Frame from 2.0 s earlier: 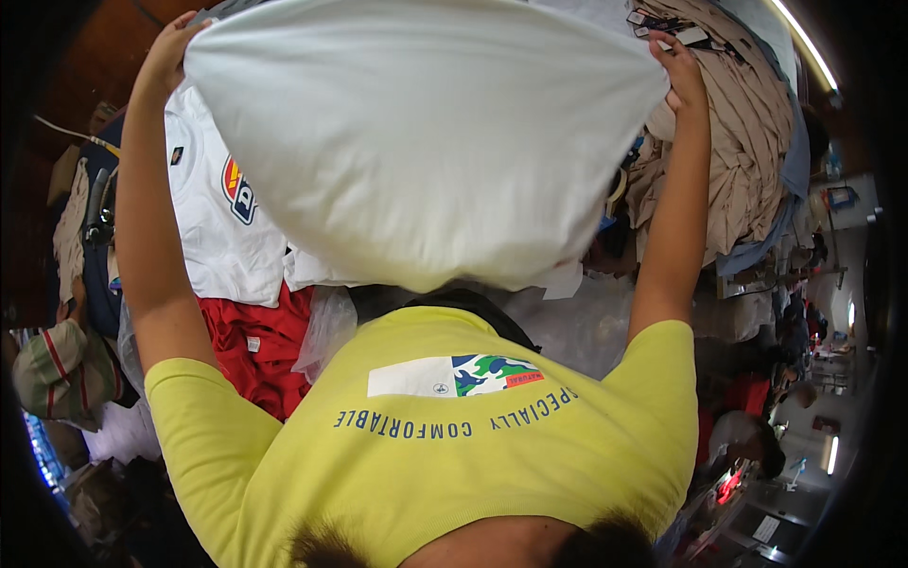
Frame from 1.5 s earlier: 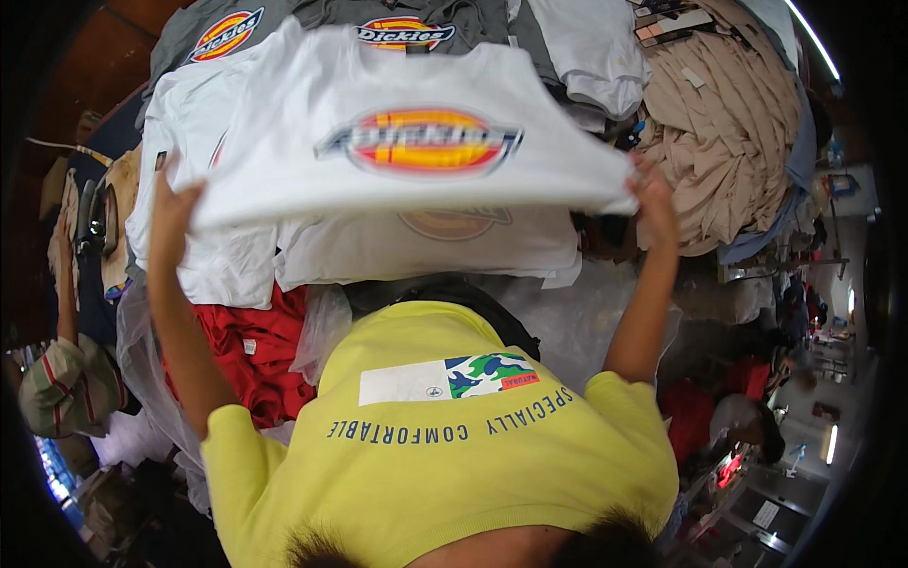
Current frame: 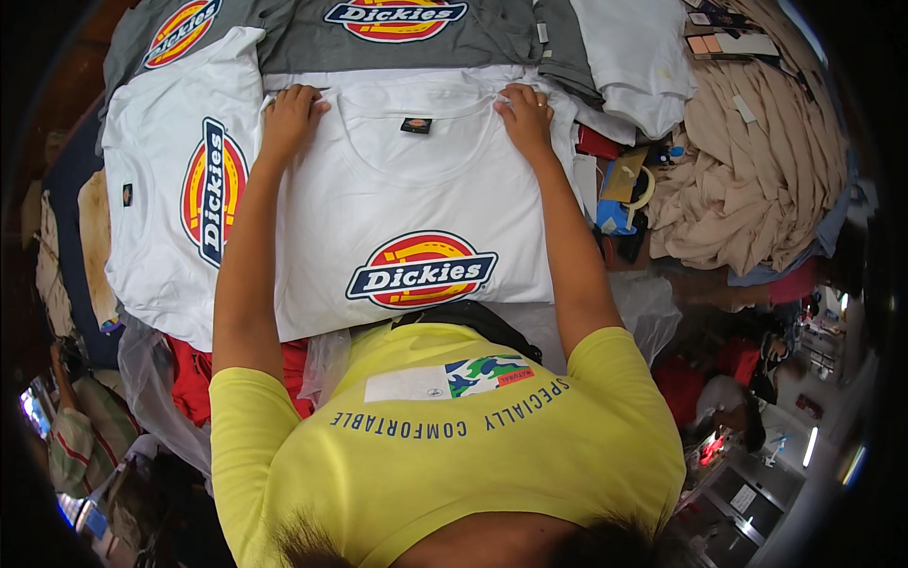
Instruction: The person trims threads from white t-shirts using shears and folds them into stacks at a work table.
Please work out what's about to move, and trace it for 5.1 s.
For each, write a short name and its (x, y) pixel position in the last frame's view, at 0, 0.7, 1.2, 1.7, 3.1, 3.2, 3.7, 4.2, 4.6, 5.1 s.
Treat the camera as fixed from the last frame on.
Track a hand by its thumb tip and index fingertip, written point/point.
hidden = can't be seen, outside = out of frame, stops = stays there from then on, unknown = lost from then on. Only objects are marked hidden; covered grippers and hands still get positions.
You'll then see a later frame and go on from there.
left hand: (323, 102)/(315, 91) (263, 256)/(256, 253) (267, 310)/(257, 319) (269, 321)/(257, 324) (510, 268)/(519, 226) (512, 275)/(521, 232) unknown
right hand: (497, 104)/(503, 93) (579, 245)/(585, 243) (561, 288)/(558, 285) (562, 284)/(557, 286) (500, 112)/(508, 102) (496, 104)/(504, 100) (494, 86)/(499, 86) (475, 89)/(496, 85) (406, 219)/(399, 189) (341, 280)/(326, 235)

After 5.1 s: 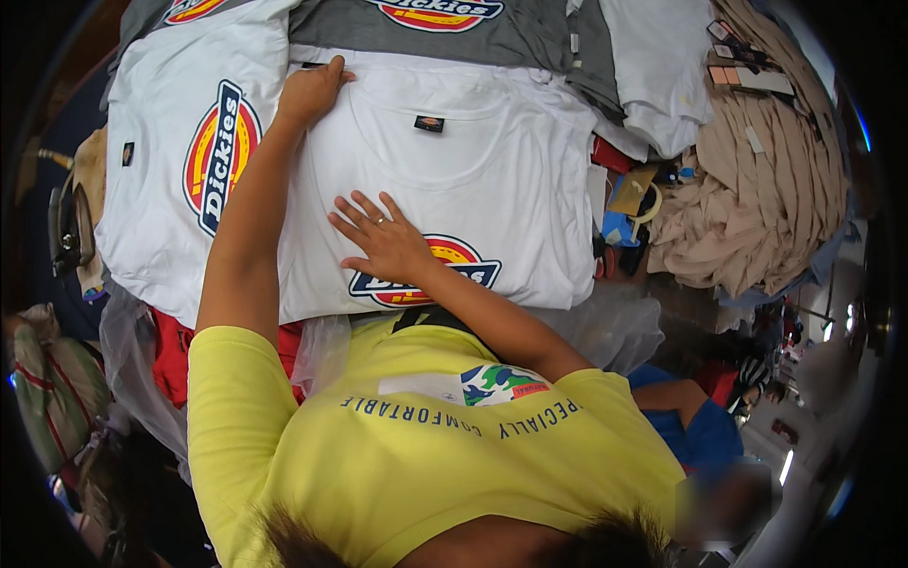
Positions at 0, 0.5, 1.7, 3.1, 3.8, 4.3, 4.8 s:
white Dickies logo t-shirt: (430, 202) (424, 205) (428, 195) hidden (182, 28) stops
white Dickies logo t-shirt: hidden hidden hidden (436, 175) (436, 175) (428, 178) (463, 183)
left hand: (352, 75)/(335, 70) (345, 69)/(333, 71) (267, 304)/(253, 309) unknown
right hand: (345, 264)/(334, 215) (513, 107)/(528, 92) (544, 298)/(544, 294) outside (588, 214)/(590, 206) (577, 258)/(587, 253) (714, 262)/(710, 261)

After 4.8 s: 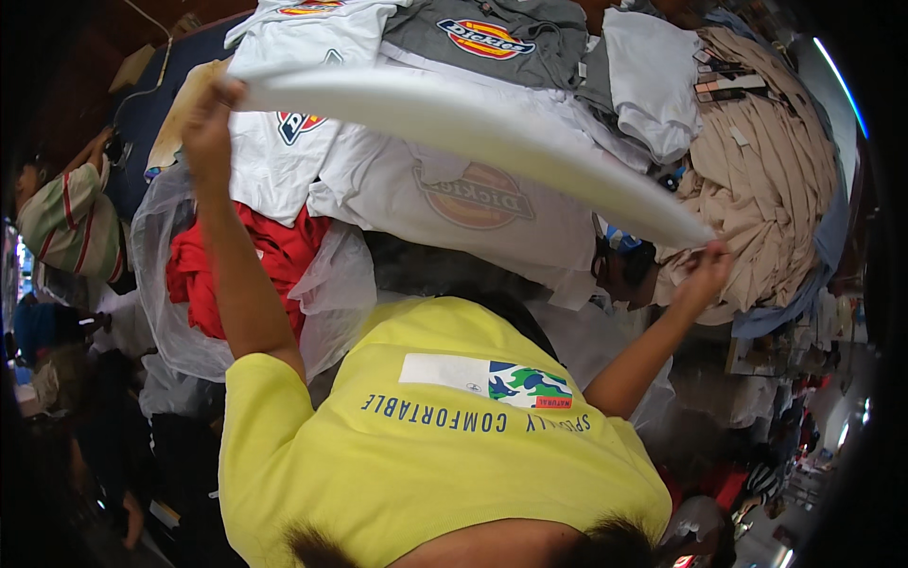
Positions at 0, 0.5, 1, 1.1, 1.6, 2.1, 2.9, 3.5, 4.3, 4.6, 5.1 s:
white Dickies logo t-shirt: (475, 128) (448, 159) (449, 138) (453, 141) (439, 161) (447, 138) (458, 140) (458, 138) (460, 128) stops
black-handled shears: (602, 258) (602, 258) (602, 258) (602, 258) (602, 258) (602, 258) (602, 258) (602, 248) (555, 256) (520, 247) (514, 251)
left hand: (226, 92)/(232, 81) outside (326, 164)/(312, 148) (334, 184)/(320, 166) (279, 180)/(278, 176) (277, 71)/(274, 72) (434, 211)/(434, 204) (446, 199)/(441, 210) (476, 214)/(469, 200) (476, 225)/(472, 208) (483, 222)/(481, 191)
right hand: (711, 241)/(707, 243) (715, 123)/(715, 121) (530, 248)/(540, 229) (529, 261)/(536, 244) (550, 281)/(558, 265) (536, 249)/(541, 241) (632, 434)/(564, 411) (599, 265)/(606, 252) (553, 266)/(560, 238) (518, 272)/(527, 245) (502, 284)/(521, 252)

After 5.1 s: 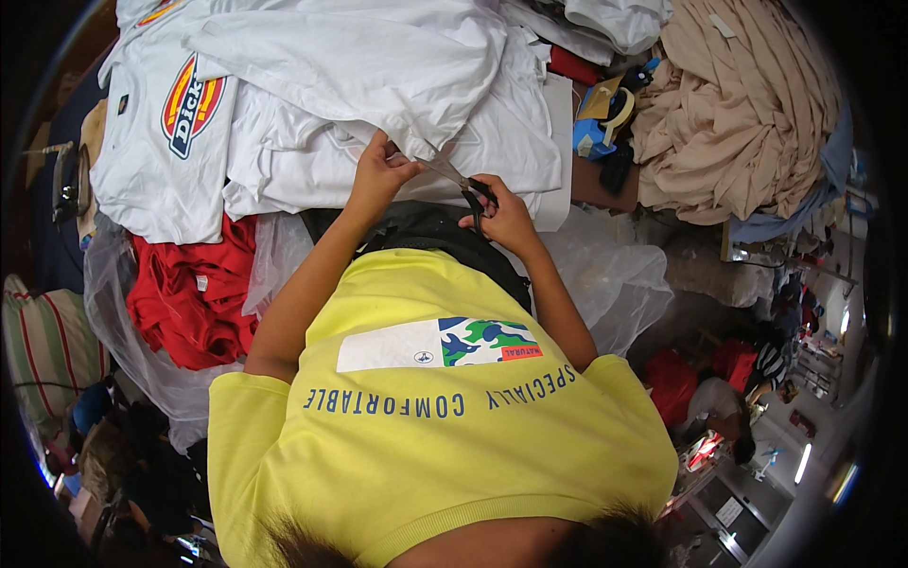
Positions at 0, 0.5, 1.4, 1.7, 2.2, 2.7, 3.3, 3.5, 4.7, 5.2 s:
white Dickies logo t-shirt: (362, 64) (362, 64) (361, 62) (359, 62) (357, 62) (356, 59) (352, 55) (350, 53) (346, 47) (344, 46)
black-handled shears: (465, 185) (454, 174) (450, 172) (453, 175) (452, 173) (448, 168) (434, 157) (421, 147) (400, 129) (392, 122)
left hand: (420, 164)/(409, 128) (420, 163)/(405, 125) (417, 160)/(404, 128) (409, 152)/(394, 123) (401, 146)/(388, 120) (394, 142)/(382, 116) (381, 134)/(368, 106) (382, 134)/(367, 105) (362, 119)/(347, 93) (354, 113)/(339, 88)
right hand: (461, 225)/(474, 183) (453, 218)/(465, 173) (451, 213)/(463, 166) (454, 216)/(465, 172) (453, 208)/(461, 168) (441, 204)/(455, 161) (431, 195)/(445, 148) (424, 192)/(438, 145) (403, 173)/(418, 126) (394, 169)/(412, 120)

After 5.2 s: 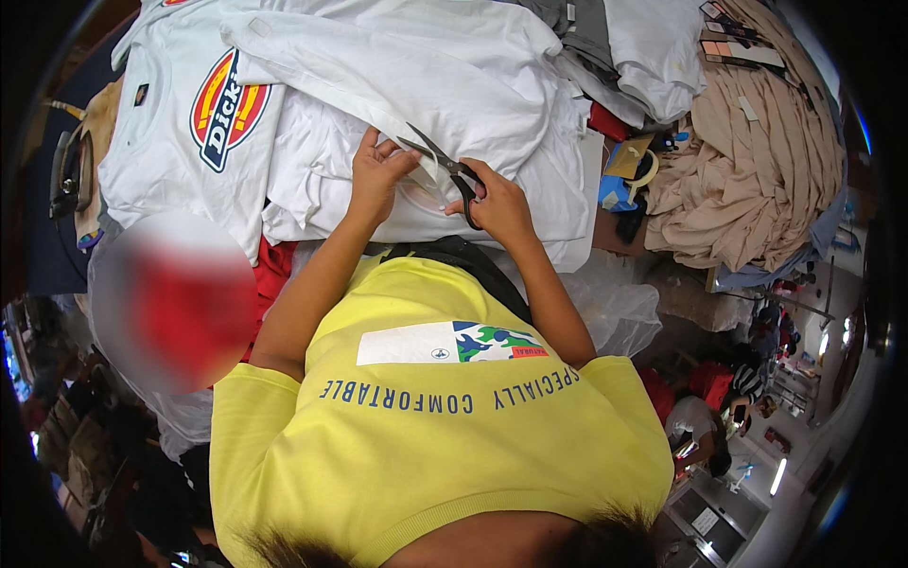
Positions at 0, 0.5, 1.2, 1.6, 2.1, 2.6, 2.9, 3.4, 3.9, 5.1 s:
black-handled shears: (451, 166) (444, 159) (442, 155) (432, 146) (441, 156) (485, 200) (453, 196) (435, 172) (431, 177) (403, 158)
left hand: (417, 153)/(400, 122) (408, 146)/(392, 114) (403, 141)/(385, 108) (403, 142)/(386, 108) (391, 134)/(378, 110) (353, 125)/(345, 108) (384, 160)/(379, 145) (382, 162)/(378, 143) (376, 157)/(369, 135) (355, 146)/(318, 109)
right hand: (448, 212)/(468, 165) (442, 205)/(462, 158) (438, 194)/(455, 156) (430, 190)/(449, 147) (433, 189)/(455, 148) (487, 220)/(493, 200) (487, 210)/(478, 182) (441, 205)/(453, 167) (432, 207)/(444, 178) (405, 197)/(424, 163)

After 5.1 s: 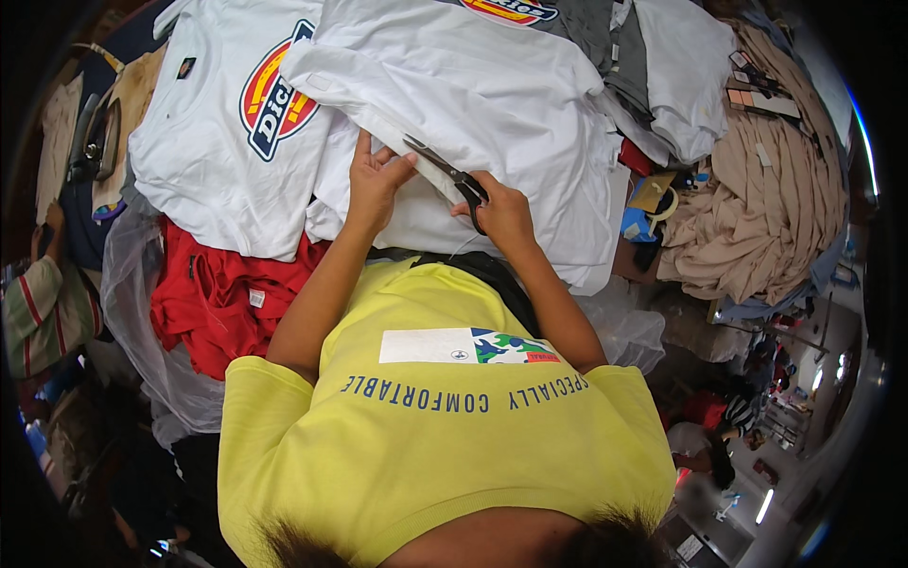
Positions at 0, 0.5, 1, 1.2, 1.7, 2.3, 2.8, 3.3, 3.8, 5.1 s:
white Dickies logo t-shirt: (461, 102) (459, 98) (456, 99) (456, 97) (455, 96) (456, 95) (458, 96) (452, 107) (439, 117) (458, 91)
black-handled shears: (453, 173) (440, 163) (430, 153) (436, 158) (425, 152) (424, 153) (444, 157) (534, 229) (567, 241) (593, 198)
left hand: (412, 156)/(375, 114) (406, 152)/(366, 110) (399, 147)/(361, 108) (394, 143)/(357, 108) (393, 145)/(354, 110) (395, 148)/(356, 109) (391, 144)/(366, 114) (284, 73)/(300, 60) (290, 107)/(282, 100) (287, 74)/(279, 76)
right hand: (452, 211)/(472, 180) (440, 200)/(462, 166) (431, 188)/(454, 155) (437, 193)/(452, 162) (425, 191)/(447, 159) (418, 198)/(444, 151) (432, 201)/(455, 160) (541, 246)/(547, 226) (557, 244)/(566, 223) (579, 191)/(595, 183)

